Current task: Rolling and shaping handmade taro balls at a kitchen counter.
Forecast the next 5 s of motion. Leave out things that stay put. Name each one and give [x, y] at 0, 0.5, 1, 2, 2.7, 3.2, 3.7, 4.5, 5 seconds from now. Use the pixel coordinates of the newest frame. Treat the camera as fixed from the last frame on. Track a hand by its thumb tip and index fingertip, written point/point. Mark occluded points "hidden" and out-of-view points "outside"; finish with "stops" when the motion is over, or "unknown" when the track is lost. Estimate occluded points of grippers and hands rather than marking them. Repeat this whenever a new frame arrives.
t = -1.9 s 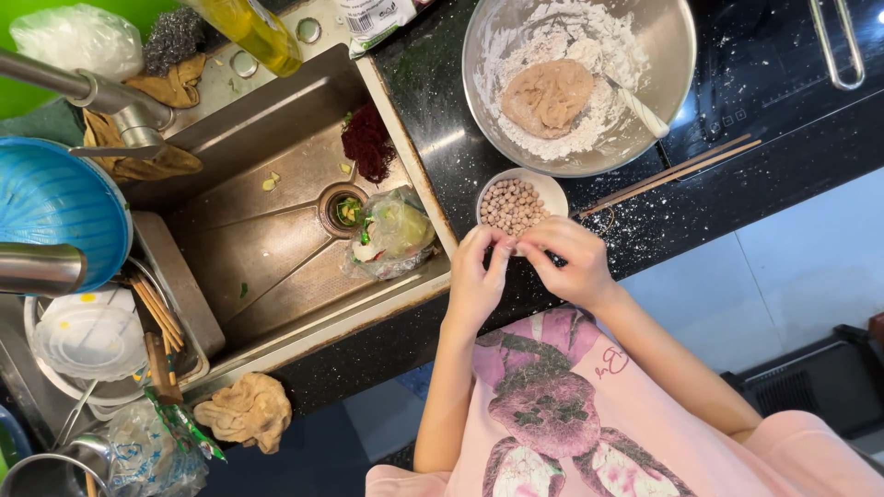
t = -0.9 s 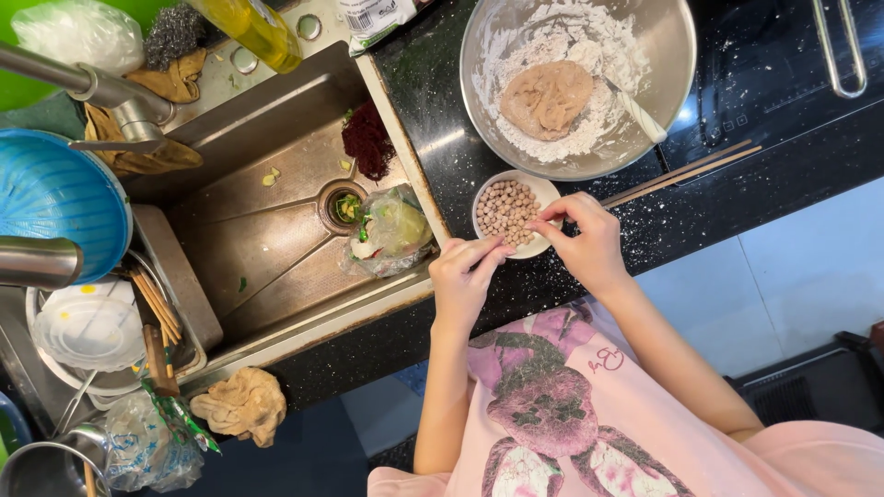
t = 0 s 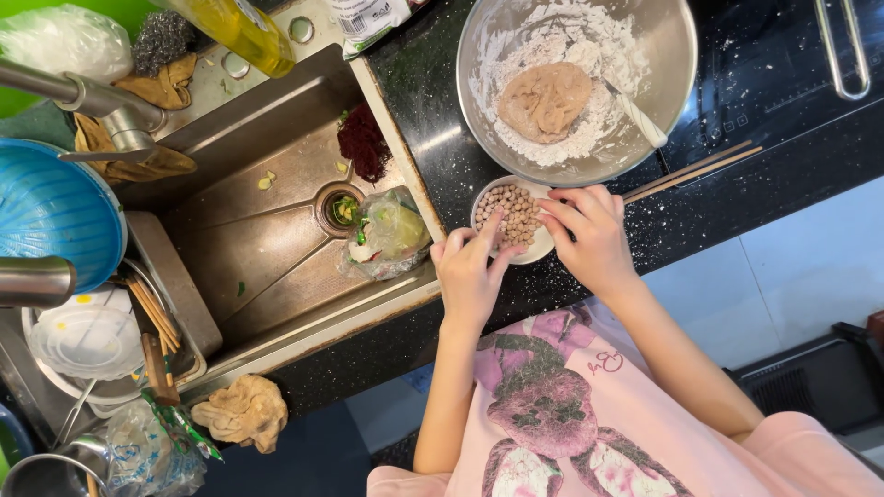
large lump of tan dough: [544, 102] [537, 97] [536, 87] [528, 92] [542, 95] [545, 89] [552, 88] [543, 118] [543, 118]
small piece of dough: hidden hidden hidden hidden hidden hidden hidden [587, 100] [541, 256]
left hand: [519, 247]/[499, 211] [520, 150]/[530, 140] [525, 132]/[525, 126] [524, 125]/[527, 110] [530, 125]/[523, 97] [539, 118]/[531, 104] [546, 120]/[532, 103] [551, 132]/[547, 91] [531, 263]/[527, 253]
right hand: [544, 219]/[542, 205] [547, 136]/[544, 103] [547, 128]/[548, 92] [547, 105]/[546, 97] [549, 87]/[553, 88] [559, 61]/[569, 64] [573, 61]/[580, 73] [595, 121]/[582, 101] [562, 263]/[552, 243]

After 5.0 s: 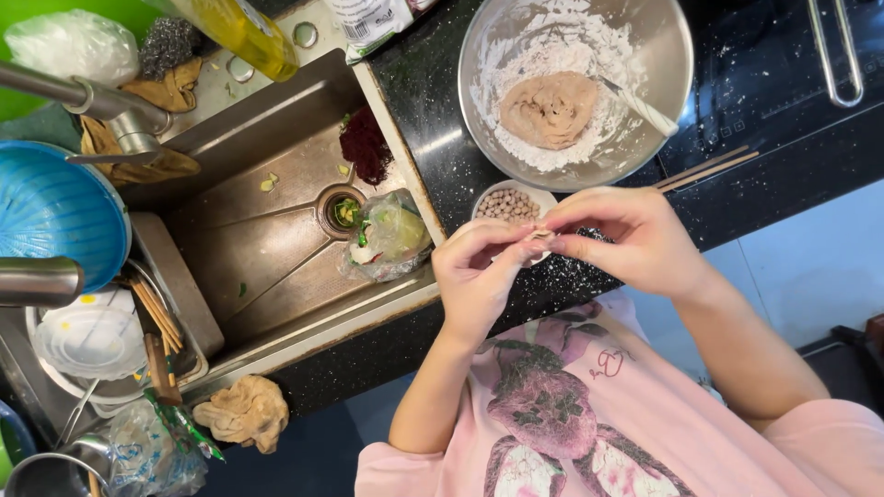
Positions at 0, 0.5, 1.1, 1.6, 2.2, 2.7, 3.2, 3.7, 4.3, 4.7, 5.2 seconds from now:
small piece of dough: [541, 236] [536, 263] [530, 269] [519, 284] [533, 310] [519, 286] [506, 264] [513, 259] [527, 241] [531, 254] [529, 268]
left hand: [531, 243]/[528, 233] [525, 266]/[523, 258] [506, 265]/[512, 247] [518, 287]/[511, 289] [534, 294]/[511, 227] [509, 270]/[497, 247] [502, 268]/[501, 253] [495, 253]/[498, 246] [478, 241]/[482, 218] [520, 256]/[521, 243] [509, 253]/[502, 221]
right hand: [562, 244]/[552, 224] [549, 264]/[545, 248] [535, 284]/[539, 249] [538, 288]/[542, 276] [540, 319]/[520, 283] [535, 273]/[508, 252] [530, 263]/[519, 243] [531, 265]/[547, 235] [536, 250]/[532, 238] [541, 251]/[540, 244] [527, 287]/[521, 241]

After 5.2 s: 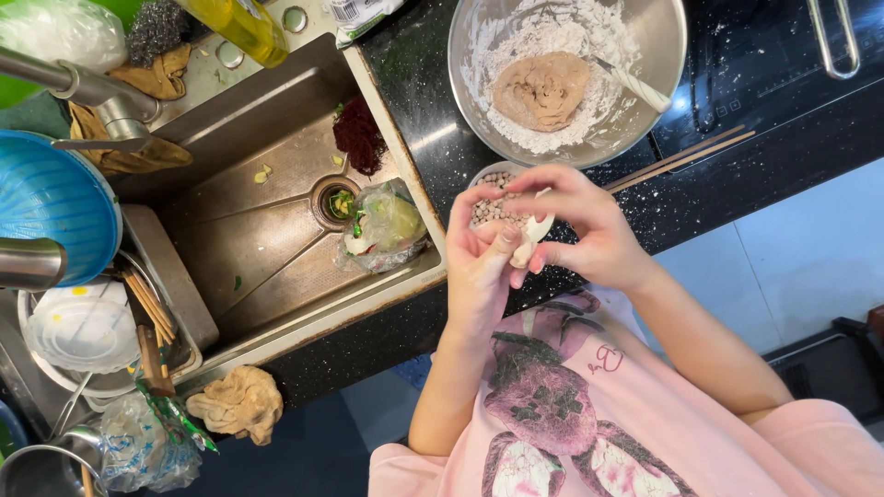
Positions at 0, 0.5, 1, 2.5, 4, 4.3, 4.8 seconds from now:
small piece of dough: [530, 239] [539, 209] [531, 231] [555, 191] [516, 229] [516, 235] [520, 242]
left hand: [510, 223]/[501, 193] [547, 250]/[523, 205] [510, 243]/[497, 218] [579, 282]/[545, 203] [506, 236]/[486, 204] [490, 234]/[467, 203] [504, 224]/[486, 199]
right hand: [529, 259]/[522, 212] [540, 221]/[544, 222] [536, 239]/[542, 202] [562, 182]/[566, 170] [537, 219]/[537, 211] [539, 228]/[537, 172] [528, 243]/[522, 232]

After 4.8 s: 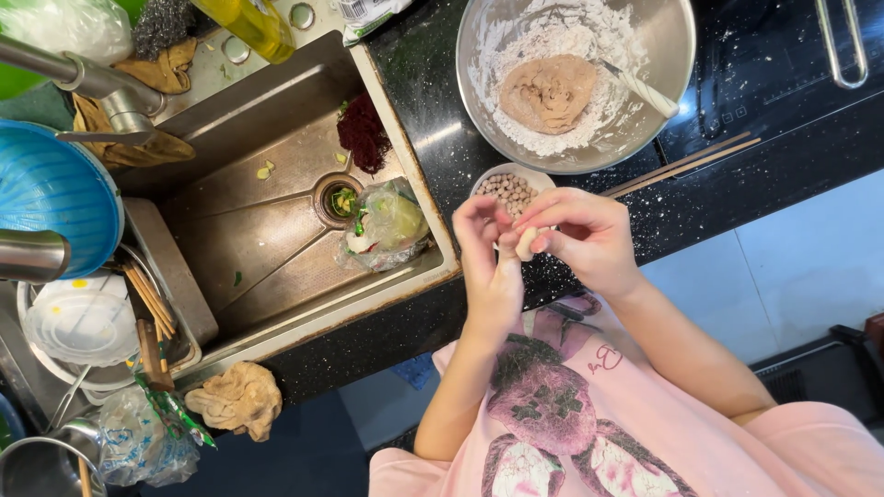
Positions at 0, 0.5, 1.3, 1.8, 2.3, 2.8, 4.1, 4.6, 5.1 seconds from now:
small white bowl of taro balls: [511, 199] [511, 199] [511, 199] [511, 199] [511, 199] [511, 199] [511, 199] [511, 192] [485, 176]
small piece of dough: [526, 243] [550, 250] [542, 272] [521, 235] [495, 267] [498, 237] hidden hidden [444, 212]
left hand: [511, 224]/[493, 199] [538, 254]/[533, 242] [518, 261]/[506, 226] [520, 231]/[518, 216] [466, 238]/[501, 260] [501, 229]/[510, 236] [471, 199]/[482, 202] [455, 204]/[454, 209] [416, 213]/[440, 197]
right hand: [534, 244]/[529, 233] [568, 263]/[545, 219] [572, 245]/[546, 180] [553, 218]/[523, 234] [512, 281]/[507, 245] [518, 242]/[521, 233] [561, 173]/[553, 176] [547, 191]/[560, 195] [526, 177]/[531, 173]

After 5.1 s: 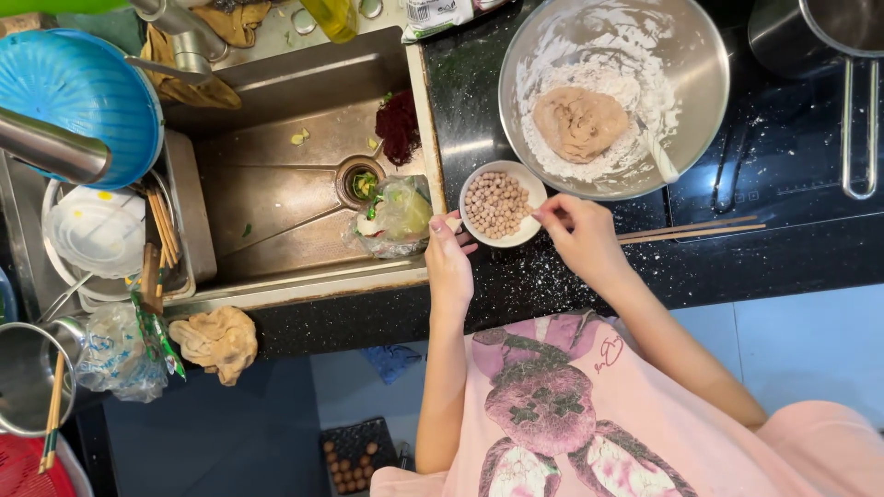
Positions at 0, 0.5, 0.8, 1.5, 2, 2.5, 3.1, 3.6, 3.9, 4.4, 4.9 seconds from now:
small white bowl of taro balls: [503, 204] [508, 164] stops
small piece of dough: [457, 226] [447, 209] [443, 213] [455, 202] [494, 219] [502, 212] [505, 206] [485, 209] [486, 211] [508, 212] [460, 222]
left hand: [433, 221]/[457, 212] [433, 206]/[454, 199] [426, 211]/[453, 198] [443, 203]/[458, 196] [494, 210]/[501, 209] [492, 208]/[491, 212] [498, 208]/[495, 209] [482, 206]/[481, 208] [483, 209]/[483, 210] [498, 213]/[498, 212] [450, 209]/[458, 211]
right hand: [540, 214]/[545, 211] [553, 176]/[550, 165] [549, 196]/[552, 188] [517, 181]/[510, 166] [508, 219]/[501, 201] [529, 198]/[532, 206] [531, 204]/[532, 197] [535, 188]/[531, 180] [525, 187]/[522, 173] [517, 213]/[513, 194] [581, 172]/[572, 193]

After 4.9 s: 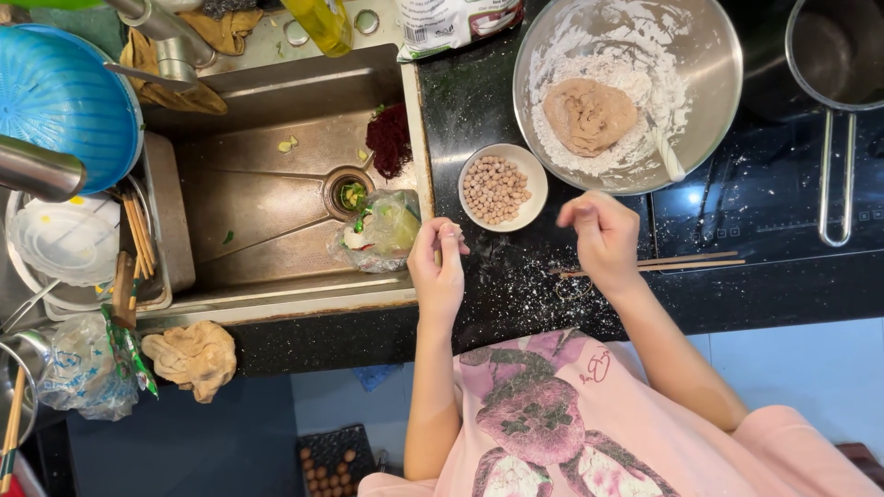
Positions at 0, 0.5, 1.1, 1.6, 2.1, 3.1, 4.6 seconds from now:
small piece of dough: [457, 239] [465, 235] [469, 240] [480, 241] [489, 241] [479, 222] [478, 225]
left hand: [449, 226]/[456, 228] [460, 225]/[465, 228] [464, 229]/[471, 233] [478, 232]/[482, 236] [491, 231]/[496, 237] [479, 201]/[484, 210] [472, 201]/[480, 206]
right hand: [580, 195]/[569, 215] [551, 214]/[553, 213] [518, 214]/[527, 210] [518, 232]/[507, 208] [551, 213]/[546, 220] [545, 177]/[542, 174] [514, 191]/[505, 174]

